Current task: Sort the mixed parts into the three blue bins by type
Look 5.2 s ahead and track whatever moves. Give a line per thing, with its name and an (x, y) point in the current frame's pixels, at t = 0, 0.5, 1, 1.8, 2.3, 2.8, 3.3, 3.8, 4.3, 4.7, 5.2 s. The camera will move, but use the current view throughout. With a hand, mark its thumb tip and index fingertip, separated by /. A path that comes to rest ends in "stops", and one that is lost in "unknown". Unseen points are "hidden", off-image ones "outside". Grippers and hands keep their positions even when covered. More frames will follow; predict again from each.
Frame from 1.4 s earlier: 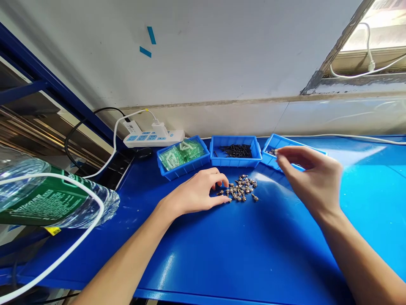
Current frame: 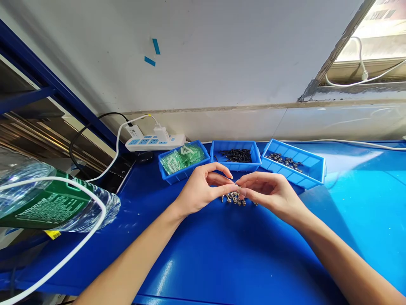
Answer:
small silver screw: (238, 188) (263, 163) (267, 154) hidden hidden hidden hidden hidden hidden hidden hidden
small silver screw: hidden hidden hidden (226, 186) (238, 183) (243, 185) (283, 155) hidden hidden hidden hidden
small silver screw: hidden hidden hidden hidden hidden hidden hidden (230, 188) (239, 186) (275, 159) (271, 156)
left hand: (246, 190)/(230, 179) (232, 197)/(234, 193) (228, 196)/(227, 197) (224, 187)/(228, 189) (244, 186)/(230, 181) (238, 178)/(233, 185) (227, 195)/(232, 196) (228, 187)/(229, 186) (243, 183)/(229, 182) (229, 192)/(234, 194) (229, 192)/(232, 197)
right hand: (236, 193)/(235, 190) (266, 162)/(265, 160) (269, 160)/(271, 152) (257, 166)/(257, 161) (238, 190)/(237, 182) (243, 185)/(244, 183) (281, 155)/(285, 152) (250, 176)/(246, 175) (239, 189)/(238, 186) (274, 161)/(273, 162) (274, 161)/(268, 158)

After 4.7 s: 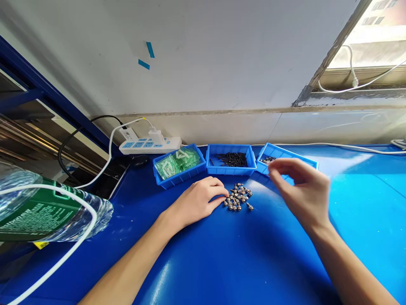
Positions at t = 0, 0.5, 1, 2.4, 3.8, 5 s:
small silver screw: hidden hidden hidden (232, 185) (276, 161) hidden
left hand: (224, 197)/(229, 199) (224, 197)/(227, 201) (223, 194)/(229, 197) (229, 184)/(227, 172) (225, 195)/(235, 193) (231, 185)/(228, 177)
right hand: (268, 167)/(267, 168) (268, 167)/(262, 164) (264, 170)/(259, 167) (237, 188)/(234, 186) (276, 162)/(273, 157) (233, 192)/(234, 185)

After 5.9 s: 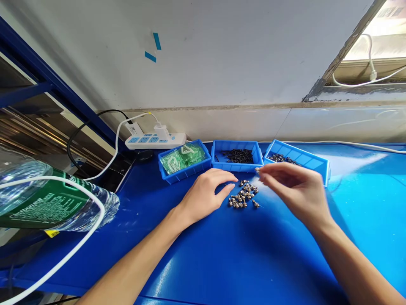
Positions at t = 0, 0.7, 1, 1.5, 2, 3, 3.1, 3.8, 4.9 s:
small silver screw: (258, 170) (266, 164) hidden hidden hidden hidden hidden hidden hidden
small silver screw: hidden hidden (235, 182) (240, 183) (242, 184) (275, 159) (275, 159) hidden hidden
left hand: (235, 185)/(239, 184) (229, 186)/(236, 189) (232, 183)/(238, 185) (241, 188)/(235, 176) (238, 182)/(240, 179) (230, 193)/(242, 191) (231, 193)/(243, 193) (228, 187)/(235, 189) (251, 188)/(237, 183)
right hand: (260, 174)/(259, 171) (270, 167)/(265, 164) (264, 170)/(259, 167) (241, 187)/(238, 184) (242, 187)/(243, 187) (276, 160)/(281, 155) (276, 160)/(281, 155) (267, 166)/(268, 162) (243, 193)/(243, 191)

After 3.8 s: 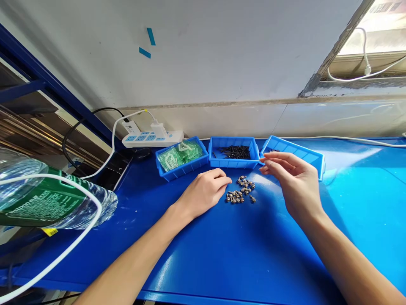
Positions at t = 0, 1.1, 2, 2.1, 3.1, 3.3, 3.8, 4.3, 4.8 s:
small silver screw: hidden (240, 183) (280, 155) (277, 154) hidden hidden hidden hidden hidden
small silver screw: hidden hidden hidden hidden (226, 177) (237, 177) (260, 163) hidden hidden
left hand: (225, 183)/(232, 185) (247, 183)/(233, 178) (224, 191)/(248, 183) (225, 191)/(246, 184) (226, 180)/(236, 173) (234, 180)/(231, 159) (223, 184)/(242, 179) (226, 189)/(234, 193) (234, 183)/(238, 183)
right hand: (262, 161)/(263, 157) (239, 188)/(239, 186) (280, 156)/(277, 151) (278, 157)/(274, 153) (253, 170)/(249, 168) (241, 181)/(237, 177) (261, 164)/(261, 166) (272, 160)/(266, 157) (254, 167)/(250, 168)

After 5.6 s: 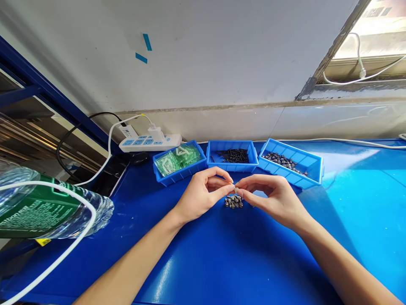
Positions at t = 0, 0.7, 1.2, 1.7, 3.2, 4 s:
small silver screw: (235, 188) (262, 167) hidden hidden hidden hidden
left hand: (241, 188)/(231, 185) (225, 195)/(244, 192) (220, 185)/(233, 185) (220, 191)/(238, 188) (236, 185)/(229, 173) (236, 189)/(236, 185)
right hand: (234, 192)/(234, 192) (264, 171)/(259, 168) (245, 193)/(233, 189) (246, 184)/(244, 181) (237, 189)/(235, 183) (242, 189)/(240, 187)

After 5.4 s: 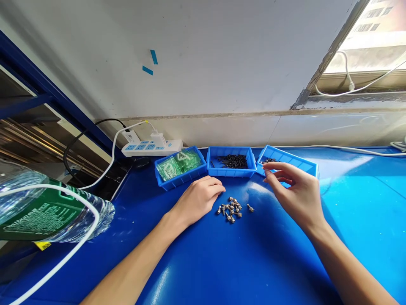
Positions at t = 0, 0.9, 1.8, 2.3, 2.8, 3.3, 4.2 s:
small silver screw: hidden hidden hidden (231, 190) (235, 193) (252, 179) hidden
left hand: (219, 190)/(226, 194) (244, 199)/(230, 192) (224, 197)/(231, 204) (232, 191)/(223, 187) (239, 192)/(222, 185) (234, 213)/(234, 206) (219, 209)/(221, 206)
right hand: (265, 170)/(261, 169) (235, 202)/(235, 197) (272, 166)/(270, 157) (244, 185)/(240, 182) (236, 196)/(234, 193) (251, 176)/(252, 182) (260, 165)/(259, 164)

